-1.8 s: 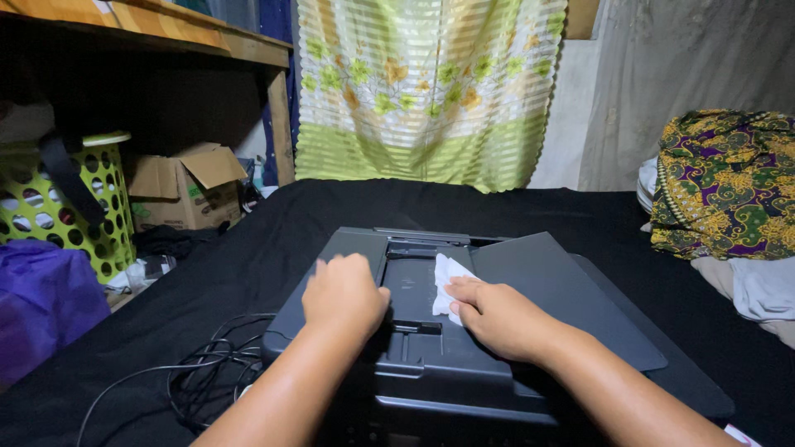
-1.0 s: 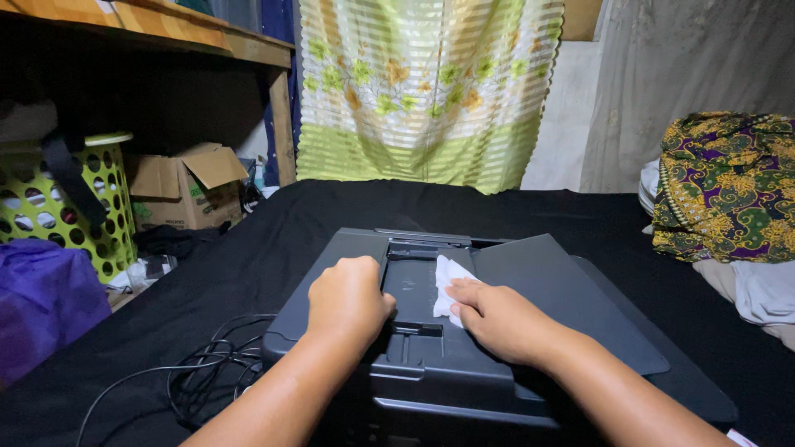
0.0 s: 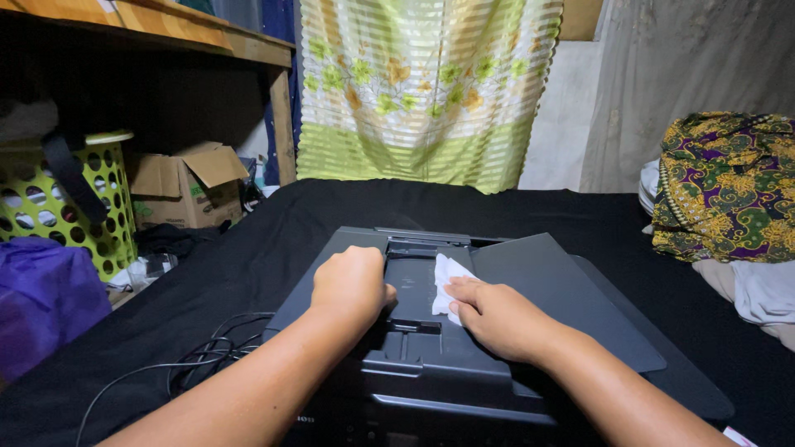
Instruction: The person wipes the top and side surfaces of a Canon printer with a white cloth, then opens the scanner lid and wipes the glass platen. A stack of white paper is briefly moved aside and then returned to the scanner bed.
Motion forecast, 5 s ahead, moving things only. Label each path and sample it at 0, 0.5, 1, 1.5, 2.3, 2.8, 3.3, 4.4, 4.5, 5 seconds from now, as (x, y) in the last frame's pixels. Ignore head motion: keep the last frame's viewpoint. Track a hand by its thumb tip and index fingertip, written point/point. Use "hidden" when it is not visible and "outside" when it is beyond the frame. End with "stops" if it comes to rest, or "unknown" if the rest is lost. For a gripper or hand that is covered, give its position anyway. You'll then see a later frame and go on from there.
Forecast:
white cleaning cloth: (448, 284) (450, 287) (464, 283) (507, 311) (517, 299) (485, 289) (382, 297) (370, 271) (376, 269) (402, 269)
left hand: (385, 295)/(371, 281) (402, 299)/(369, 289) (413, 294)/(389, 284) (470, 294)/(452, 285) (489, 314)/(465, 287) (469, 288)/(460, 250) (336, 286)/(336, 289) (387, 279)/(369, 257) (390, 274)/(374, 254) (401, 265)/(397, 256)
right hand: (453, 305)/(446, 290) (456, 308)/(447, 294) (461, 291)/(446, 277) (516, 333)/(487, 309) (533, 323)/(504, 306) (471, 288)/(458, 274) (457, 306)/(446, 299) (455, 315)/(455, 295) (464, 317)/(462, 294) (577, 260)/(590, 240)

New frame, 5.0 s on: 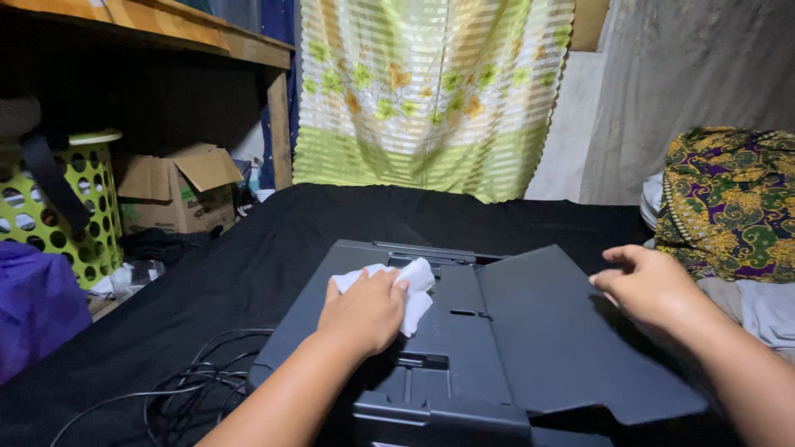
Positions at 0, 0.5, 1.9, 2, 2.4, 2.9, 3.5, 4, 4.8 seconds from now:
white cleaning cloth: (404, 287) (409, 285) (372, 257) (375, 258) (394, 262) (461, 283) (534, 300) (530, 295) (577, 311)
dark gray document feeder flap: (571, 335) (559, 306) (430, 322) (429, 320) (430, 329) stops
left hand: (403, 283)/(398, 272) (402, 281)/(399, 276) (353, 250)/(364, 268) (356, 252)/(365, 270) (377, 259)/(382, 266) (465, 287)/(464, 274) (505, 284)/(477, 239) (505, 280)/(480, 242) (455, 312)/(408, 294)
right hand: (590, 279)/(603, 257) (573, 233)/(567, 251) (384, 316)/(396, 294) (390, 314)/(397, 297) (409, 289)/(393, 268) (468, 280)/(455, 261) (552, 291)/(549, 295) (541, 288)/(537, 290) (599, 302)/(589, 308)

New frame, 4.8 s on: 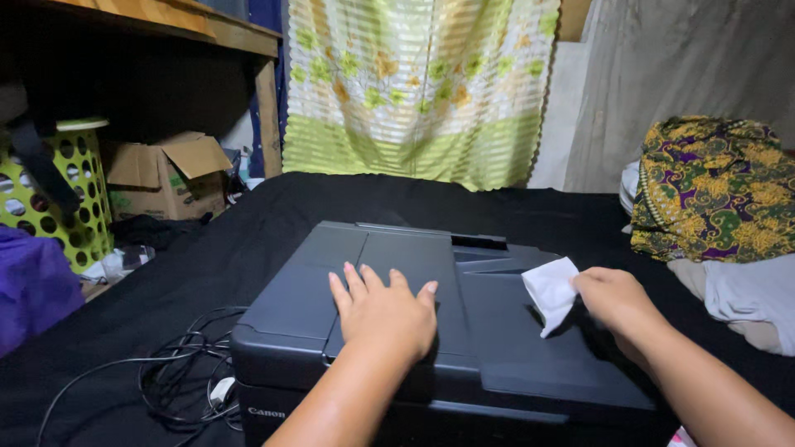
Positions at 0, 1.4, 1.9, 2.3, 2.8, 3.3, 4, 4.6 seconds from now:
white cleaning cloth: (551, 293) (487, 344) (496, 347) (496, 349) (496, 356) (498, 359) (509, 270) (542, 201)
printer scanner lid: (457, 303) (457, 303) (457, 303) (457, 303) (457, 303) (458, 311) (460, 261) (474, 211)
left hand: (432, 288)/(389, 273) (454, 407)/(425, 305) (456, 404)/(424, 306) (456, 400)/(423, 307) (451, 407)/(420, 307) (408, 425)/(419, 324) (427, 322)/(416, 242) (440, 216)/(408, 136)
right hand: (572, 284)/(563, 291) (476, 403)/(478, 336) (476, 397)/(481, 341) (476, 394)/(494, 354) (478, 393)/(493, 351) (477, 395)/(496, 356) (507, 302)/(520, 271) (545, 241)/(558, 214)

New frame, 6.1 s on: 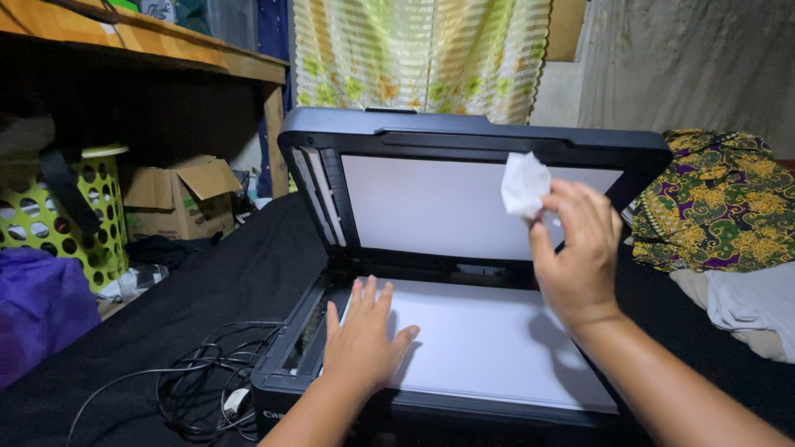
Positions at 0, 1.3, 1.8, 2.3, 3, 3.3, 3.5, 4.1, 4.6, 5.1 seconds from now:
white cleaning cloth: (525, 186) (581, 342) (541, 322) (519, 338) (518, 337) (503, 336) (463, 338) (385, 352) (395, 335) (397, 337)
stack of white paper: (466, 341) (466, 341) (466, 341) (466, 341) (455, 331) (455, 331) (454, 335) (445, 347) stops
left hand: (414, 333)/(384, 285) (352, 321)/(350, 312) (342, 311)/(346, 305) (330, 305)/(335, 311) (337, 309)/(338, 317) (343, 306)/(342, 311) (341, 319)/(338, 320) (345, 317)/(350, 320) (344, 370)/(346, 332) (341, 379)/(347, 336)
right hand: (536, 226)/(541, 205) (565, 319)/(564, 325) (530, 331)/(525, 319) (506, 338)/(501, 328) (505, 337)/(502, 327) (490, 331)/(482, 321) (444, 339)/(439, 328) (354, 381)/(367, 340) (371, 333)/(378, 326) (371, 335)/(377, 328)

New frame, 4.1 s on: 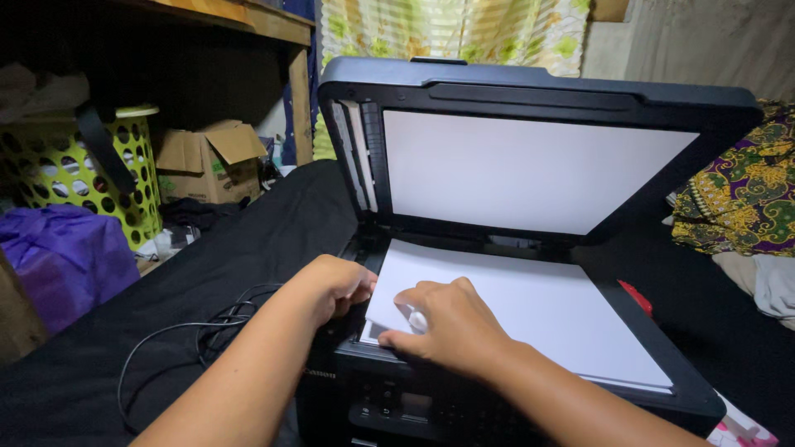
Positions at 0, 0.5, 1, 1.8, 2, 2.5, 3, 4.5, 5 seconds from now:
white cleaning cloth: (416, 319) (426, 303) (428, 305) (418, 318) (419, 312) (419, 313) (411, 318) (427, 306) (442, 302)
left hand: (372, 284)/(378, 288) (373, 336)/(374, 299) (372, 344)/(376, 303) (373, 315)/(368, 318) (376, 324)/(369, 310) (372, 339)/(366, 302) (368, 323)/(366, 294) (374, 299)/(372, 282) (386, 282)/(376, 287)
right hand: (385, 346)/(398, 307) (403, 300)/(409, 294) (403, 302)/(407, 295) (389, 337)/(400, 313) (396, 323)/(401, 310) (396, 324)/(399, 307) (389, 335)/(397, 312) (403, 316)/(411, 300) (407, 311)/(420, 296)

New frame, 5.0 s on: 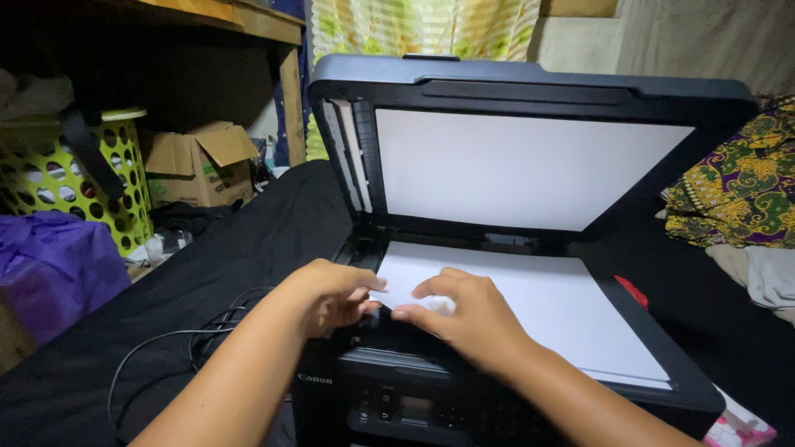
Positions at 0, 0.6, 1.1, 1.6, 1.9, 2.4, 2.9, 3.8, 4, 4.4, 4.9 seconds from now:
white cleaning cloth: (437, 304) (537, 309) (609, 321) (622, 318) (615, 322) (571, 313) (517, 302) (418, 275) (414, 274) (437, 283) (450, 283)
stack of white paper: (507, 304) (495, 298) (465, 294) (461, 292) (447, 304) (420, 316) (359, 300) (279, 340) (280, 346) (216, 347) (215, 363)
left hand: (380, 284)/(371, 290) (400, 277)/(397, 284) (359, 279)/(362, 289) (350, 272)/(352, 267) (340, 276)/(336, 268) (322, 289)/(299, 285) (240, 324)/(237, 303) (166, 381)/(186, 362) (174, 391)/(198, 382) (159, 400)/(143, 385) (206, 395)/(137, 429)
right hand: (403, 314)/(415, 298) (522, 291)/(515, 285) (589, 287)/(585, 290) (579, 291)/(573, 302) (568, 294)/(544, 286) (533, 288)/(521, 273) (480, 279)/(471, 266) (382, 257)/(370, 248) (381, 257)/(370, 257) (412, 254)/(405, 262) (435, 238)/(434, 253)

